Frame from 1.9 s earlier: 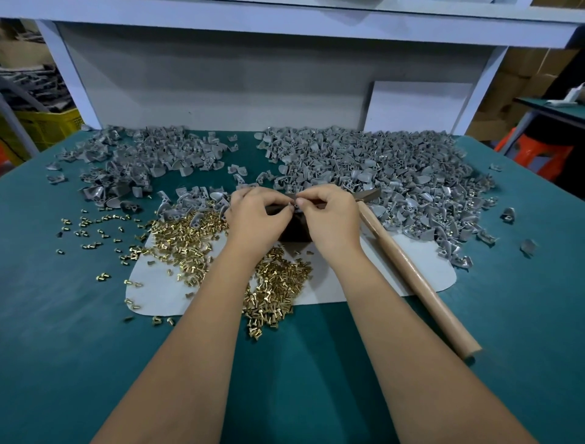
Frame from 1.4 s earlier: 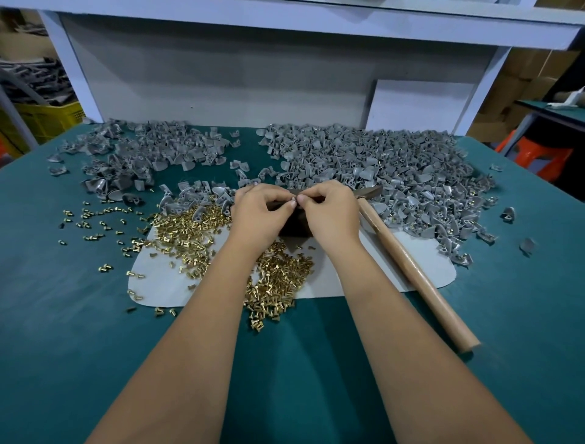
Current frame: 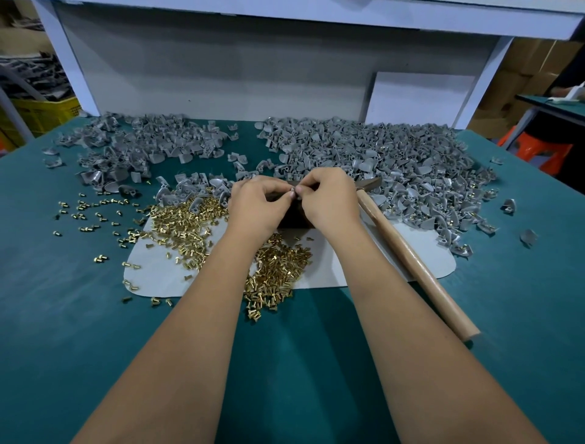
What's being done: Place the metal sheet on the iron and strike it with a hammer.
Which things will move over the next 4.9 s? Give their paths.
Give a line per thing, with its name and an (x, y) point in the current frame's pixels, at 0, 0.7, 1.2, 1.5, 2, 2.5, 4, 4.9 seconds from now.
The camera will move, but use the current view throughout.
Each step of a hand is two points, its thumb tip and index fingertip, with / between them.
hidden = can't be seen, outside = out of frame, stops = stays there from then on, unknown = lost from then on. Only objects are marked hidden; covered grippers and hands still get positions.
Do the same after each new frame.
hammer with wooden handle: (409, 255) (409, 255) (409, 255) (409, 255) (404, 246) (409, 221) (389, 240) (404, 236)
right hand: (298, 183)/(295, 189) (310, 173)/(301, 185) (304, 187)/(296, 189) (303, 184)/(297, 187) (377, 222)/(388, 228) (372, 186)/(368, 157) (353, 205)/(345, 163) (383, 210)/(374, 164)

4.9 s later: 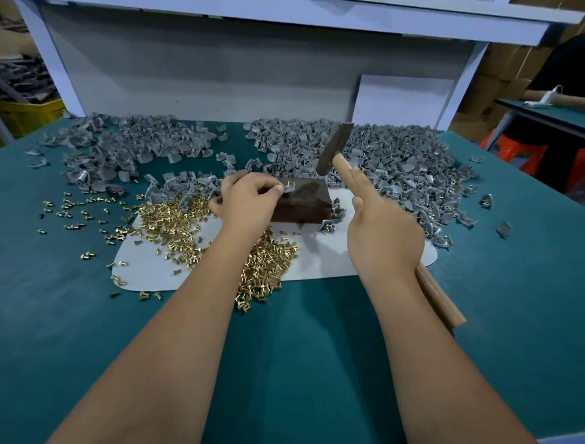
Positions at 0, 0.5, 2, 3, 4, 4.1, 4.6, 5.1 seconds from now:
hammer with wooden handle: (387, 227) (393, 233) (396, 249) (396, 249) (397, 210) (395, 215) (396, 214) (401, 214)
right hand: (367, 204)/(358, 160) (373, 200)/(373, 187) (294, 180)/(291, 184) (337, 175)/(336, 172) (350, 170)/(342, 131) (346, 179)/(335, 143) (343, 178)/(331, 142) (348, 179)/(332, 140)

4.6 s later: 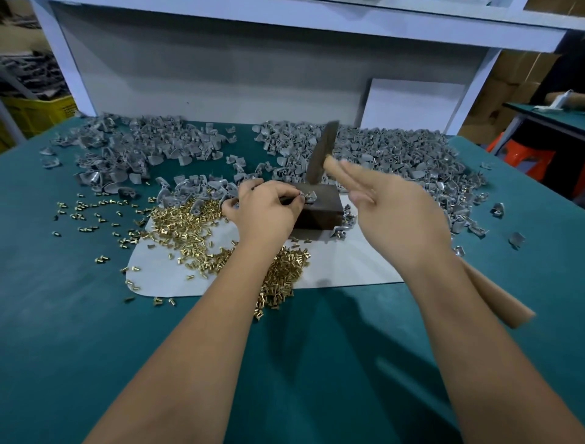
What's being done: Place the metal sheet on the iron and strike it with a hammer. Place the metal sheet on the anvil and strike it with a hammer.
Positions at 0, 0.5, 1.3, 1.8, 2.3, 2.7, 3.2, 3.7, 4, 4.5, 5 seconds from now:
hammer with wooden handle: (411, 226) (416, 226) (409, 249) (414, 262) stops
small grey bent metal piece: (310, 197) (310, 197) (307, 198) (309, 198) (328, 183) hidden hidden hidden hidden hidden hidden
left hand: (299, 191)/(299, 191) (299, 192)/(300, 193) (298, 191)/(303, 199) (300, 192)/(303, 199) (309, 191)/(313, 183) (293, 187)/(303, 185) (242, 175)/(246, 161) (252, 172)/(270, 162) (219, 173)/(236, 174) (212, 177)/(232, 175) (276, 178)/(278, 157)
right hand: (358, 188)/(346, 152) (363, 189)/(347, 150) (378, 215)/(371, 200) (350, 210)/(348, 192) (329, 181)/(334, 169) (338, 185)/(358, 161) (311, 196)/(305, 180) (310, 198)/(301, 192) (309, 200)/(301, 195) (309, 199)/(301, 195) (313, 196)/(303, 188)

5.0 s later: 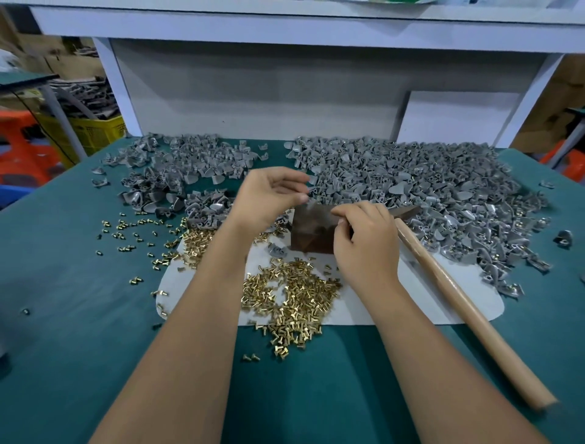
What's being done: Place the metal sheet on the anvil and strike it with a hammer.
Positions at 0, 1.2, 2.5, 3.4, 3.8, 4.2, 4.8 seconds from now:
small grey bent metal piece: (306, 194) (325, 217) stops
left hand: (306, 201)/(309, 181) (273, 196)/(291, 185) (320, 220)/(332, 214) (327, 219)/(331, 217) stops
right hand: (345, 221)/(335, 212) (280, 246)/(277, 244) (337, 218)/(333, 215) (332, 217)/(328, 216) (333, 210)/(329, 213) stops

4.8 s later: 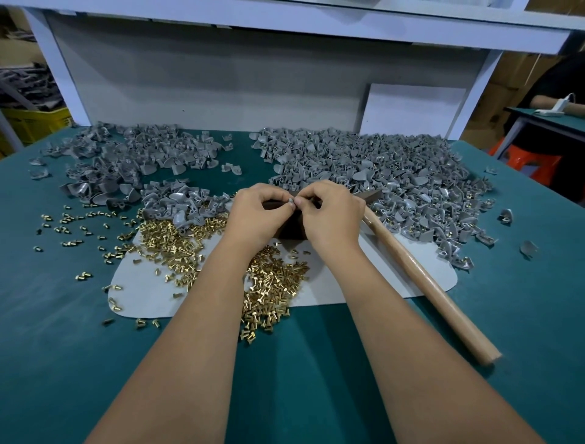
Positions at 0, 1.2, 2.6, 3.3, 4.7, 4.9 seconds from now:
hammer with wooden handle: (420, 275) (420, 275) (417, 267) (405, 246) (396, 254) (396, 257)
right hand: (296, 195)/(293, 198) (300, 198)/(298, 198) (366, 209)/(371, 203) (368, 213)/(364, 174) (356, 246)/(349, 188) (358, 246)/(352, 185)

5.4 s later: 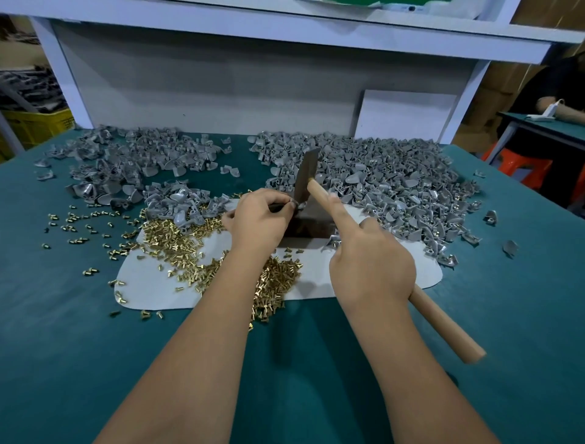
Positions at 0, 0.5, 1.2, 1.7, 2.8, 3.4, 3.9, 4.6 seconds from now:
hammer with wooden handle: (382, 258) (382, 256) (382, 256) (417, 260) (405, 278) stops
right hand: (347, 239)/(339, 182) (348, 236)/(333, 178) (347, 235)/(336, 180) (395, 235)/(394, 196) (297, 189)/(298, 194) (302, 194)/(302, 200) (307, 196)/(305, 197) (308, 194)/(303, 200)

